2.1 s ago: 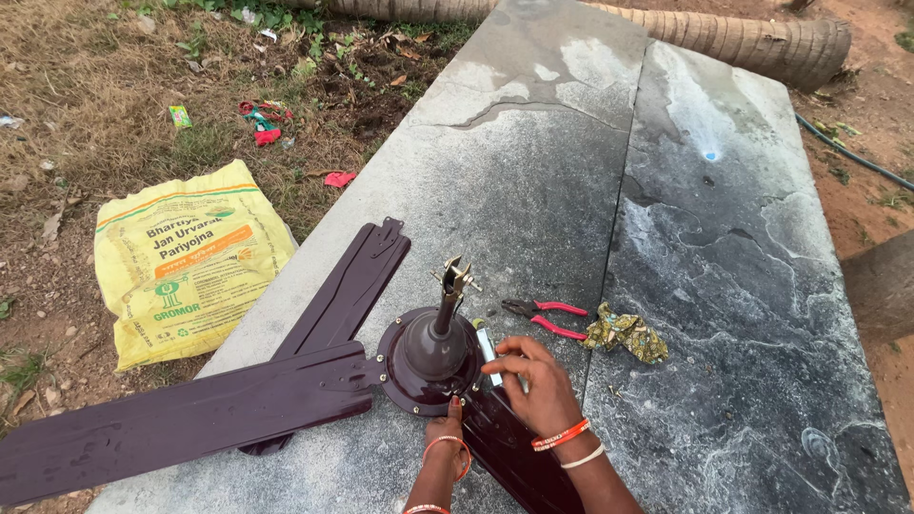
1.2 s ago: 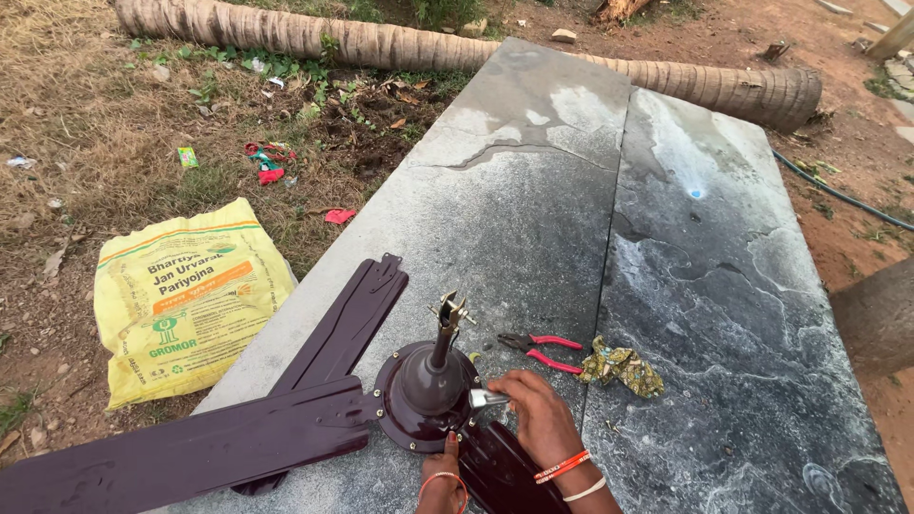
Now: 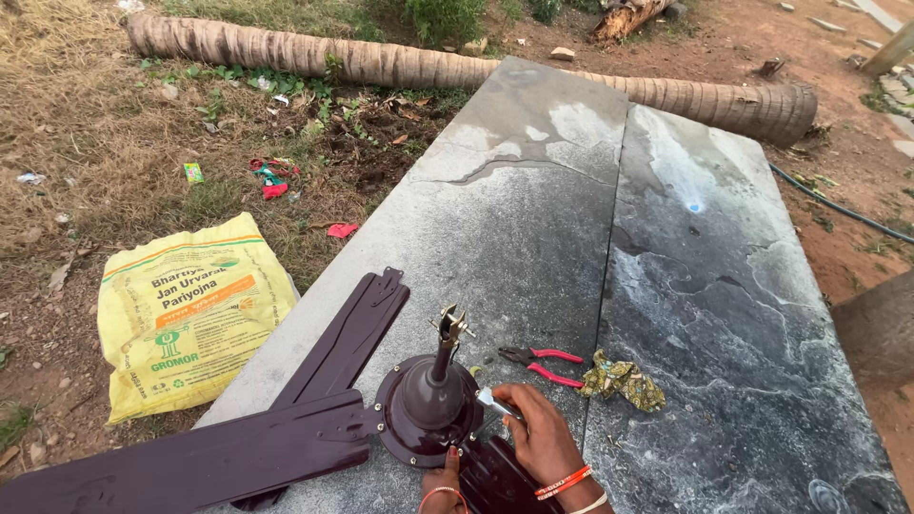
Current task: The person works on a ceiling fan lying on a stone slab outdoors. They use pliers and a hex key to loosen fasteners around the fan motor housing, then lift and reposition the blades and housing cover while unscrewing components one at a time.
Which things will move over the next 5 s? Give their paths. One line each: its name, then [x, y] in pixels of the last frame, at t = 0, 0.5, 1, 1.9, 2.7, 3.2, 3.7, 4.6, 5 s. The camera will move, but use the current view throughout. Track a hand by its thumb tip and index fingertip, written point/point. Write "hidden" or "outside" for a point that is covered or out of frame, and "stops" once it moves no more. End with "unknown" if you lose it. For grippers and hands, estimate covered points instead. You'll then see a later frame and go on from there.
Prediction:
left hand: [454, 426]/[458, 463] [455, 429]/[457, 466] [454, 430]/[455, 470] [454, 430]/[450, 473] [452, 427]/[457, 464] [461, 428]/[465, 457] [463, 428]/[462, 462] [463, 436]/[456, 485] [463, 438]/[455, 486]
right hand: [506, 417]/[496, 395] [510, 417]/[492, 402] [504, 420]/[489, 412] [509, 422]/[488, 398] [506, 428]/[489, 417] [492, 420]/[487, 409] [503, 419]/[496, 372] [518, 422]/[487, 412] [496, 426]/[482, 415]

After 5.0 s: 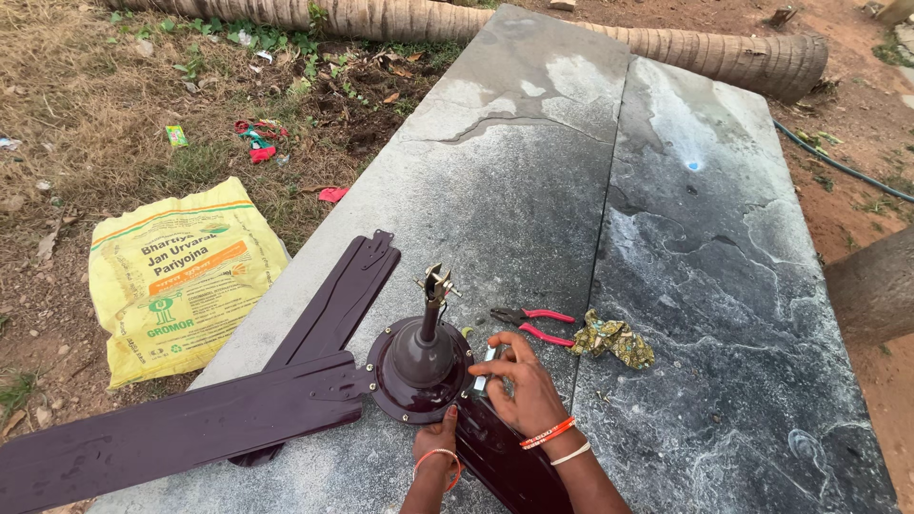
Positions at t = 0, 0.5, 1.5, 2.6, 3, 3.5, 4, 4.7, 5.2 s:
silver T-handle socket wrench: [483, 373] [482, 363] [477, 373] [489, 375] [491, 374] [521, 365] [518, 386] stops
left hand: [456, 395]/[448, 439] [456, 394]/[449, 440] [456, 396]/[456, 439] [468, 405]/[455, 388] [464, 398]/[456, 389] [464, 400]/[456, 391] [465, 401]/[457, 394] [466, 403]/[458, 390] [448, 408]/[444, 399]
right hand: [487, 382]/[473, 372] [495, 378]/[476, 341] [487, 385]/[477, 365] [494, 388]/[487, 366] [493, 385]/[487, 363] [533, 366]/[543, 348] [532, 380]/[544, 378] [508, 381]/[515, 375] [458, 400]/[466, 391]

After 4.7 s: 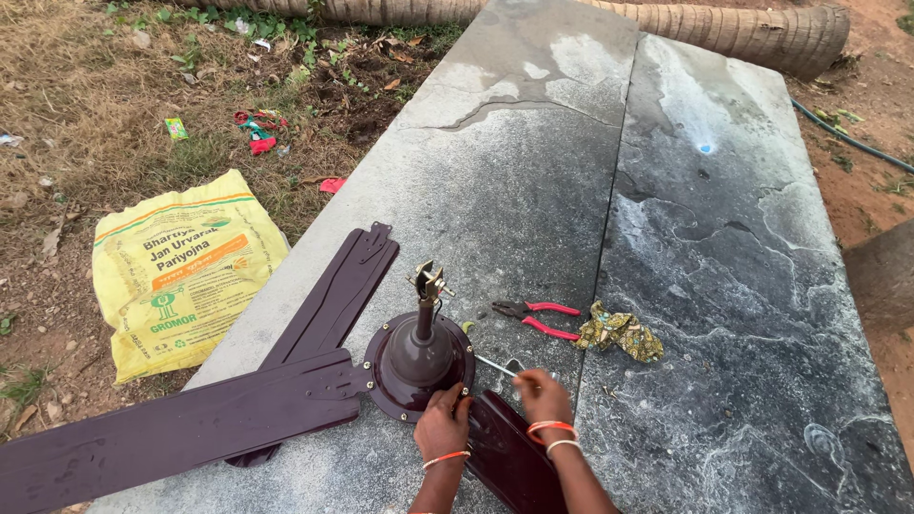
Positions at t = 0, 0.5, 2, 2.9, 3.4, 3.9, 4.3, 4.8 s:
left hand: [468, 398]/[460, 385] [450, 403]/[446, 394] [447, 407]/[443, 400] stops
right hand: [512, 375]/[518, 368] [460, 395]/[468, 385] [553, 380]/[561, 374] [605, 397]/[612, 396] [601, 400]/[612, 395] [602, 399]/[617, 394] [601, 400]/[620, 393] [493, 385]/[501, 383]

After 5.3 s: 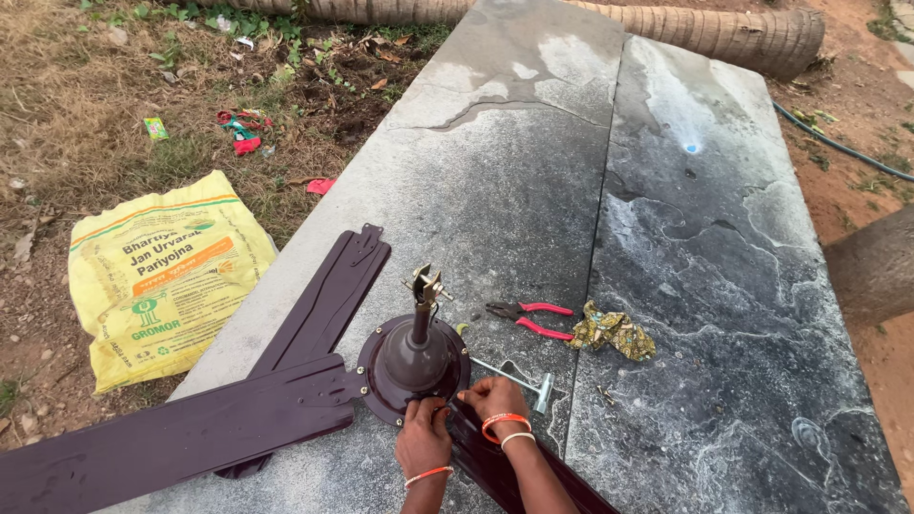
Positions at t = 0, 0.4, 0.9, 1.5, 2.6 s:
right hand: [457, 396]/[469, 396] [504, 366]/[508, 366] [593, 394]/[595, 395] [593, 396]/[599, 400] [528, 367]/[534, 365]

